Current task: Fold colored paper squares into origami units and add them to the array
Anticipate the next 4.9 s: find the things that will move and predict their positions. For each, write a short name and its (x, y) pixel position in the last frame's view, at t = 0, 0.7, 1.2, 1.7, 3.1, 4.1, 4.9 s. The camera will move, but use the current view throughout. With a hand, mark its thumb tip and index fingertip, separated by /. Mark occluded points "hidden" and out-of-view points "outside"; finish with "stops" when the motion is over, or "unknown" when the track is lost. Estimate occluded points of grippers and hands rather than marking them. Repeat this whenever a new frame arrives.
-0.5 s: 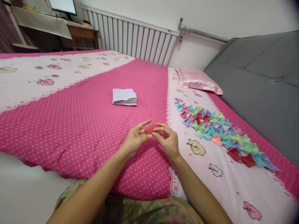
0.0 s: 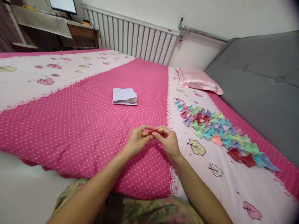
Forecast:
left hand: (156, 136)/(155, 131) (159, 141)/(157, 145) (159, 140)/(156, 143) (159, 138)/(156, 141) (151, 135)/(152, 134) (150, 135)/(152, 134) (149, 131)/(150, 127)
right hand: (153, 133)/(154, 132) (153, 135)/(156, 138) (156, 130)/(155, 138) (157, 129)/(155, 136) (155, 133)/(151, 131) (153, 134)/(150, 132) (158, 132)/(156, 129)

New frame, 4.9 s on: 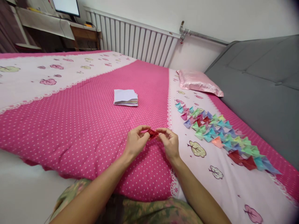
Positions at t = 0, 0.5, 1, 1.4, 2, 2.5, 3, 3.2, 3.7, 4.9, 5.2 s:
red origami unit: (152, 133) (153, 132) (155, 133) (154, 133) (151, 137) (150, 139) (150, 141) (150, 141) (149, 137) (151, 138) (149, 136)
left hand: (150, 132)/(151, 128) (148, 134)/(154, 128) (152, 138)/(158, 128) (153, 136)/(156, 130) (148, 139)/(150, 139) (149, 142)/(149, 144) (148, 144)/(148, 144) (147, 143)/(147, 144) (149, 138)/(147, 140) (150, 139)/(148, 141) (147, 137)/(146, 138)
right hand: (159, 134)/(157, 130) (158, 135)/(157, 130) (156, 134)/(157, 128) (155, 135)/(158, 128) (152, 136)/(155, 128) (152, 138)/(152, 131) (153, 137)/(152, 131) (153, 137)/(150, 131) (155, 136)/(153, 132) (154, 138)/(155, 139) (154, 137)/(150, 135)

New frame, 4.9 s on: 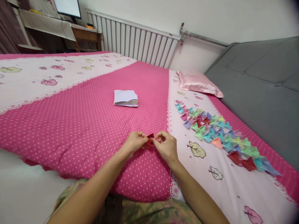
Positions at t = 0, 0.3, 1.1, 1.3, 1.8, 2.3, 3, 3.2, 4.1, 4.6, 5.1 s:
left hand: (150, 139)/(148, 141) (147, 137)/(146, 138) (147, 137)/(146, 139) (147, 138)/(145, 139) (148, 138)/(147, 138) (148, 141)/(148, 139) (148, 139)/(146, 137) (148, 138)/(146, 136) (150, 138)/(150, 136) (146, 136)/(149, 134) (142, 133)/(146, 133)
right hand: (153, 138)/(155, 139) (153, 137)/(150, 135) (152, 137)/(150, 136) (149, 139)/(149, 136) (151, 139)/(151, 137) (151, 139)/(152, 138) (153, 140)/(151, 135) (154, 139)/(151, 134) (154, 141)/(154, 137) (157, 140)/(156, 132) (151, 141)/(150, 137)

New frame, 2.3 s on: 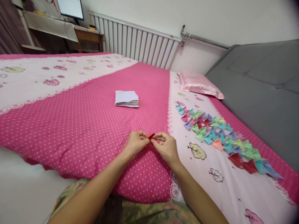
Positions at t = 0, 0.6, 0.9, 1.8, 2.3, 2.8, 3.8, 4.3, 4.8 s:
red origami unit: (150, 137) (149, 136) (149, 136) (149, 137) (147, 135) (146, 135) (213, 148) (224, 151) (224, 154)
left hand: (149, 142)/(148, 140) (148, 140)/(147, 137) (149, 139)/(147, 137) (150, 138)/(151, 136) (147, 137)/(149, 135) (143, 134)/(147, 134) (144, 127)/(148, 128) stops
right hand: (152, 139)/(153, 138) (154, 140)/(151, 135) (155, 140)/(152, 135) (154, 141)/(155, 138) (158, 141)/(156, 133) (151, 142)/(151, 138) (225, 155)/(222, 155) (238, 156)/(233, 153) (251, 162)/(250, 155)

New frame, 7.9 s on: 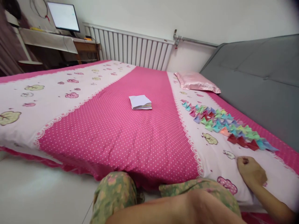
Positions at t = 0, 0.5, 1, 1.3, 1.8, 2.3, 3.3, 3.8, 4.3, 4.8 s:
lavender paper square: (140, 101) (140, 101) (140, 101) (140, 101) (140, 101) (139, 99) (170, 129) (175, 130) (169, 129) (168, 132)
right hand: (241, 157)/(241, 158) (242, 158)/(243, 158) (241, 156)/(240, 156) (240, 156)/(240, 157) (238, 154)/(238, 156) (238, 153)/(238, 155) (242, 154)/(240, 156) (235, 128)/(229, 126) (165, 125)/(162, 119) (171, 129)/(171, 121)

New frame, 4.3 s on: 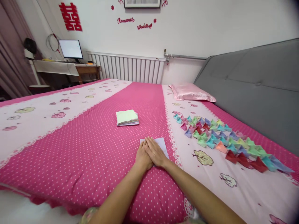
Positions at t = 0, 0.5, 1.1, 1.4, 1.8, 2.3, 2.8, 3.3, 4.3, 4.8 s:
lavender paper square: (154, 149) (154, 153) (156, 151) (158, 147) (158, 141) (159, 147) (162, 152) (159, 150) stops
left hand: (155, 155)/(155, 141) (152, 150)/(146, 141) (146, 148)/(140, 145) (143, 144)/(138, 138) (145, 146)/(142, 139) (144, 142)/(141, 137) (156, 141)/(156, 132) (158, 151)/(157, 142) (140, 145)/(137, 139) (157, 155)/(156, 144)
right hand: (145, 146)/(145, 138) (155, 150)/(157, 140) (165, 141)/(165, 133) (169, 141)/(169, 134) (169, 144)/(172, 138) (170, 152)/(168, 151) (171, 140)/(171, 130) (155, 151)/(157, 141) (172, 145)/(176, 137) (157, 157)/(154, 145)

